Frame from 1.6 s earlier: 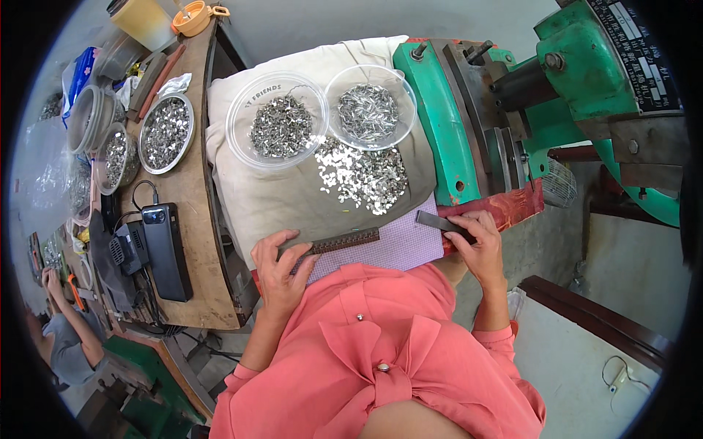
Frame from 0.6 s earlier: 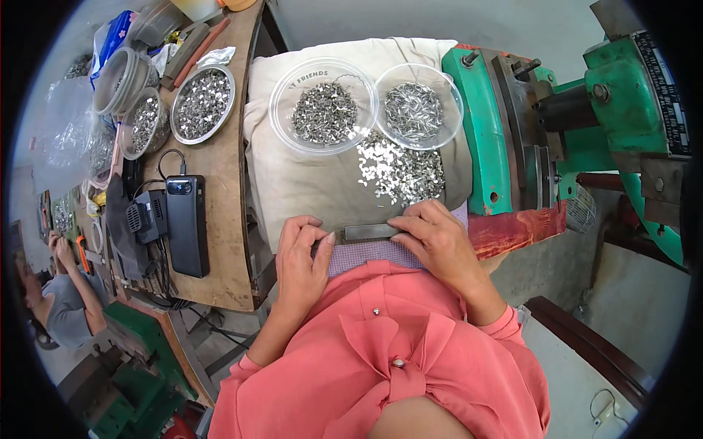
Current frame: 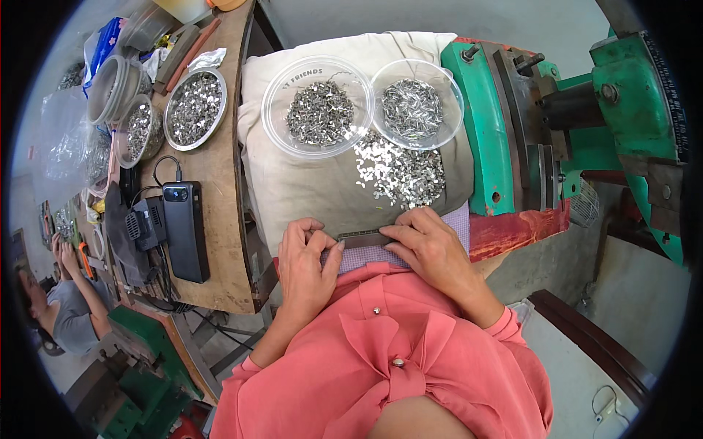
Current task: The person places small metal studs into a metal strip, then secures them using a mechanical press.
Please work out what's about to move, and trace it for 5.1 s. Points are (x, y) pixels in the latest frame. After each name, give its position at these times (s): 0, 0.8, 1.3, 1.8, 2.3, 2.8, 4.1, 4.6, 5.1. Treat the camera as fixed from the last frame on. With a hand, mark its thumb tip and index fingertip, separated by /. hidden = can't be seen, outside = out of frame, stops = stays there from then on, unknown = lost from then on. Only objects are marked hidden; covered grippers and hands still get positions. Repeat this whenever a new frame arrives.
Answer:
perforated metal strip: (362, 235) (382, 246) (543, 210) (530, 226) hidden hidden hidden hidden hidden
plain flat metal bar: (368, 239) (387, 247) (543, 210) (531, 225) (532, 177) (532, 177) (528, 163) (529, 144) (528, 141)
sliding steel die holder: (538, 176) (538, 176) (538, 176) (532, 173) (527, 171) (516, 170) (519, 160) (519, 140) (518, 137)
left hand: (337, 248)/(329, 248) (351, 260)/(353, 243) (527, 178)/(542, 173) (530, 197)/(531, 191) (498, 194)/(529, 178) (499, 197)/(531, 179) (506, 188)/(514, 123) (514, 160)/(517, 97) (514, 157)/(518, 94)
right hand: (393, 249)/(388, 231) (413, 257)/(419, 241) (537, 233)/(553, 229) (519, 240)/(533, 239) (538, 203)/(549, 192) (534, 167)/(530, 166) unknown

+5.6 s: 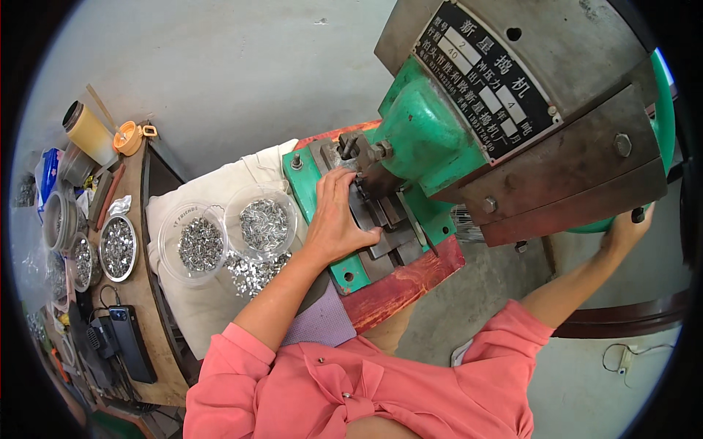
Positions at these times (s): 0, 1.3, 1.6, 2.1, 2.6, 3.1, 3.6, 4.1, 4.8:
perforated metal strip: hidden hidden hidden hidden hidden hidden hidden (394, 279) (280, 331)
plain flat metal bar: (376, 212) (383, 238) (386, 241) (385, 243) (385, 243) (385, 243) (383, 249) (397, 278) (277, 328)
green press handwheel: (662, 137) (657, 149) (530, 245) stops
sliding steel die holder: (367, 213) (376, 240) (381, 242) stops
left hand: (373, 229)/(357, 173) (375, 269)/(359, 213) (374, 274)/(359, 217) (367, 271)/(357, 211) (366, 272)/(359, 210) (366, 272)/(359, 210) (355, 279)/(346, 212) (351, 302)/(351, 273) (270, 344)/(270, 327)
right hand: (641, 190)/(642, 181) (640, 192)/(632, 182) (508, 230)/(520, 221) (400, 221)/(393, 226) (399, 222)/(396, 227) (398, 219)/(393, 223) (368, 281)/(401, 278) (393, 304)/(406, 299) (300, 331)/(307, 318)

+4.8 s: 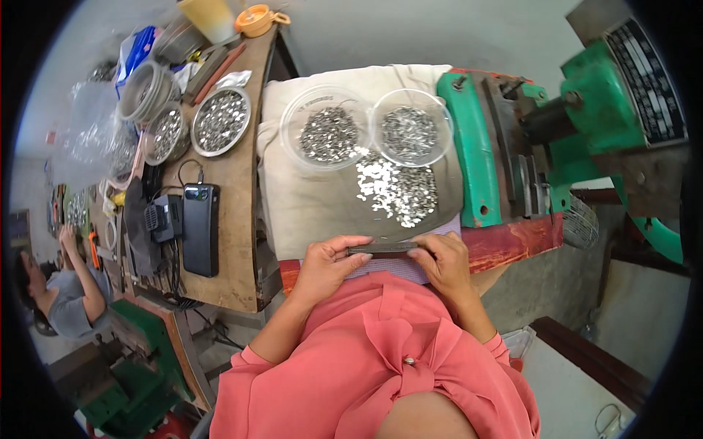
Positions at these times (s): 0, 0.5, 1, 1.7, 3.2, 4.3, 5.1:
perforated metal strip: (381, 251) (362, 254) (369, 247) (362, 248) (361, 254) (354, 257) (357, 250)
plain flat metal bar: (381, 247) (365, 247) (455, 242) stops
left hand: (365, 263)/(370, 245) (358, 264)/(358, 241) (352, 262)/(353, 237) (348, 259)/(347, 235) (332, 242)/(351, 250) (339, 249)/(353, 260) (328, 246)/(349, 249)
right hand: (403, 256)/(415, 244) (385, 258)/(382, 242) (460, 258)/(468, 244) (371, 262)/(366, 235) (368, 264)/(364, 246) (360, 266)/(359, 255) (387, 261)/(391, 252)

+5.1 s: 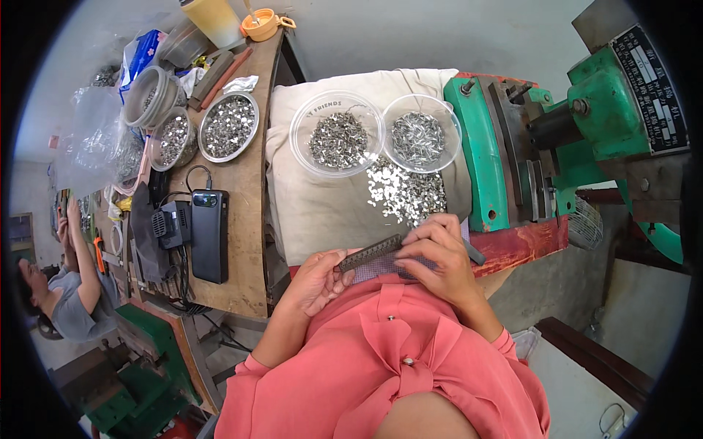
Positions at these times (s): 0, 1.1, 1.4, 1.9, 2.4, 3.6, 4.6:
perforated metal strip: (369, 254) (326, 113) (323, 122) (358, 209) (369, 249) (361, 236) (378, 227)
left hand: (341, 250)/(361, 253) (303, 140)/(305, 118) (302, 138)/(305, 126) (320, 225)/(334, 210) (338, 263)/(356, 238) (349, 235)/(345, 211) (337, 245)/(337, 217)
right hand: (400, 265)/(404, 256) (404, 263)/(408, 258) (405, 265)/(410, 259) (415, 256)/(422, 240) (382, 253)/(368, 233) (368, 251)/(369, 227) (399, 233)/(382, 227)

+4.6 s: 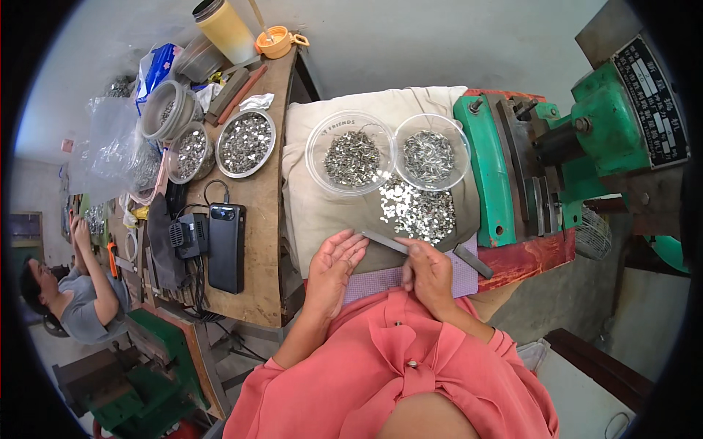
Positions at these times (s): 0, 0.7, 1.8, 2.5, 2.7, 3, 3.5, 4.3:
perforated metal strip: (390, 243) (398, 266) (405, 272) (404, 276) stops
left hand: (350, 258)/(350, 231) (327, 243)/(319, 217) (257, 212)/(258, 188) (383, 289)/(382, 272) (380, 287)/(374, 273) (373, 243)/(370, 232) (375, 240)/(371, 237) (374, 253)/(374, 242)
right hand: (410, 248)/(393, 242) (416, 257)/(408, 264) (413, 276)/(418, 274) (422, 268)/(426, 260) (411, 264)/(414, 260) (412, 264)/(415, 259) (411, 252)/(414, 246) (412, 246)/(412, 240)

